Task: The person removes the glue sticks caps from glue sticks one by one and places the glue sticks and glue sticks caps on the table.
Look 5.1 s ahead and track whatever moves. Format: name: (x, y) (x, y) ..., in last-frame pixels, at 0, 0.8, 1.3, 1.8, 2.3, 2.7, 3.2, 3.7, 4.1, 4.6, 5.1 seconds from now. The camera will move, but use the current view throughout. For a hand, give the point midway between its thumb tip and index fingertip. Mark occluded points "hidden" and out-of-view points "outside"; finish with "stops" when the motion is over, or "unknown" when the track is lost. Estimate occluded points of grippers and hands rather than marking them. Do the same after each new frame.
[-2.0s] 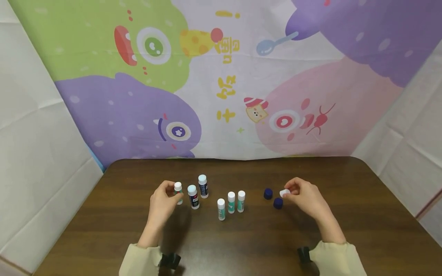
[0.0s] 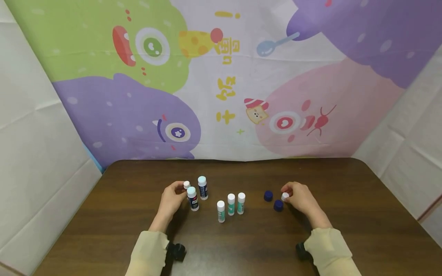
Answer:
green and white glue stick: (240, 205) (240, 205) (240, 205) (240, 205) (240, 205) (241, 206) (242, 202) (241, 196) (237, 195) stops
white glue stick cap: (241, 196) (241, 196) (241, 196) (241, 196) (241, 196) (241, 196) (245, 194) (246, 190) stops
left hand: (188, 186) (187, 186) (178, 176) (185, 170) (211, 178) (226, 187) (233, 191) (240, 195) (238, 193) stops
right hand: (279, 193) (278, 193) (277, 186) (262, 182) (242, 193) (237, 195) (240, 193) (241, 189) stops

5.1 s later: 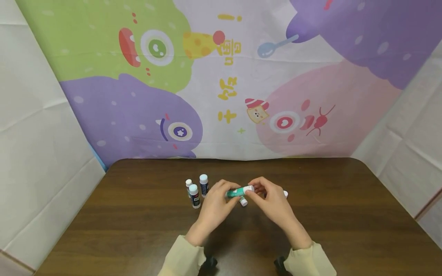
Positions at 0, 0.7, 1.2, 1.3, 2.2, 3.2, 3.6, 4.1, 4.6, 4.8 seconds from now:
green and white glue stick: (236, 192) (235, 192) (233, 190) (232, 189) (211, 182) (179, 180) (179, 191) (180, 196) (179, 198) (178, 199)
white glue stick cap: (249, 189) (249, 190) (252, 188) (253, 187) (268, 186) (286, 186) (287, 191) (292, 199) (294, 202) (294, 203)
left hand: (237, 190) (235, 190) (232, 188) (231, 187) (211, 180) (179, 177) (179, 187) (180, 192) stops
right hand: (243, 186) (244, 186) (247, 184) (249, 183) (261, 181) (279, 182) (280, 188) (285, 196) (287, 199) (288, 199)

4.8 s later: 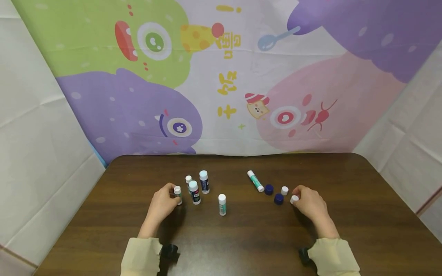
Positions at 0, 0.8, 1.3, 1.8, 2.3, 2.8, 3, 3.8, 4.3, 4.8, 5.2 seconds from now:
green and white glue stick: (256, 182) (256, 182) (256, 182) (256, 182) (256, 182) (256, 182) (256, 182) (253, 180) (252, 180) (248, 180) (245, 182)
white glue stick cap: (250, 173) (250, 173) (250, 173) (250, 173) (250, 173) (250, 173) (250, 173) (252, 172) (248, 174) (238, 176) (235, 180)
left hand: (178, 192) (177, 192) (177, 192) (179, 187) (179, 182) (184, 175) (192, 171) (228, 174) stops
right hand: (288, 195) (288, 198) (288, 198) (286, 195) (282, 189) (262, 179) (255, 178) (249, 180) (254, 182) (249, 177) (246, 179)

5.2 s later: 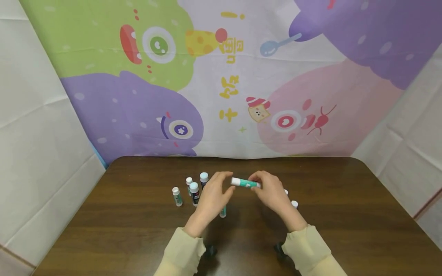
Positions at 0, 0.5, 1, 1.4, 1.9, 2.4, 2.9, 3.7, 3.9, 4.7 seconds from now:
green and white glue stick: (248, 184) (247, 187) (247, 189) (248, 188) (249, 188) (250, 187) (255, 183) (272, 182) (270, 187) (263, 203)
white glue stick cap: (235, 182) (234, 185) (234, 186) (235, 187) (234, 186) (232, 185) (228, 185) (204, 193) (203, 201) (208, 215)
left hand: (231, 177) (233, 182) (233, 183) (234, 184) (232, 183) (231, 182) (226, 180) (207, 189) (205, 197) (209, 210)
right hand: (247, 181) (246, 184) (241, 186) (242, 187) (243, 186) (245, 185) (250, 181) (266, 180) (266, 184) (259, 199)

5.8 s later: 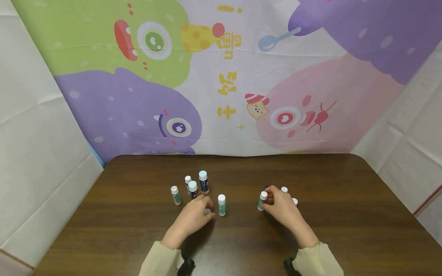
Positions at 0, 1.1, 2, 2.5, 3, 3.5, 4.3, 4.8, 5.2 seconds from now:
green and white glue stick: (222, 207) (222, 206) (221, 207) (223, 204) (222, 196) (224, 191) (225, 189) stops
white glue stick cap: (222, 199) (222, 198) (221, 200) (228, 199) (235, 194) (238, 190) (240, 190) (243, 188) (245, 187)
left hand: (211, 207) (224, 200) (222, 204) (223, 203) (221, 194) (221, 189) (222, 187) stops
right hand: (258, 196) (233, 186) (217, 197) (226, 195) (232, 192) (233, 189) (235, 188) (238, 187) (239, 186)

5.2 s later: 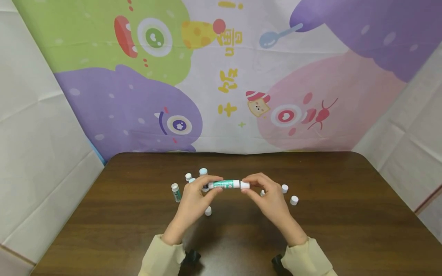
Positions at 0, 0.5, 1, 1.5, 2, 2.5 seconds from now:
green and white glue stick: (224, 185) (223, 179) (220, 180) (217, 188) (224, 198) (229, 208)
white glue stick cap: (245, 185) (245, 186) (243, 191) (236, 204) (238, 221) (242, 226)
left hand: (220, 183) (219, 178) (215, 178) (217, 184) (223, 194) (228, 204)
right hand: (239, 184) (240, 185) (237, 189) (230, 202) (233, 219) (237, 224)

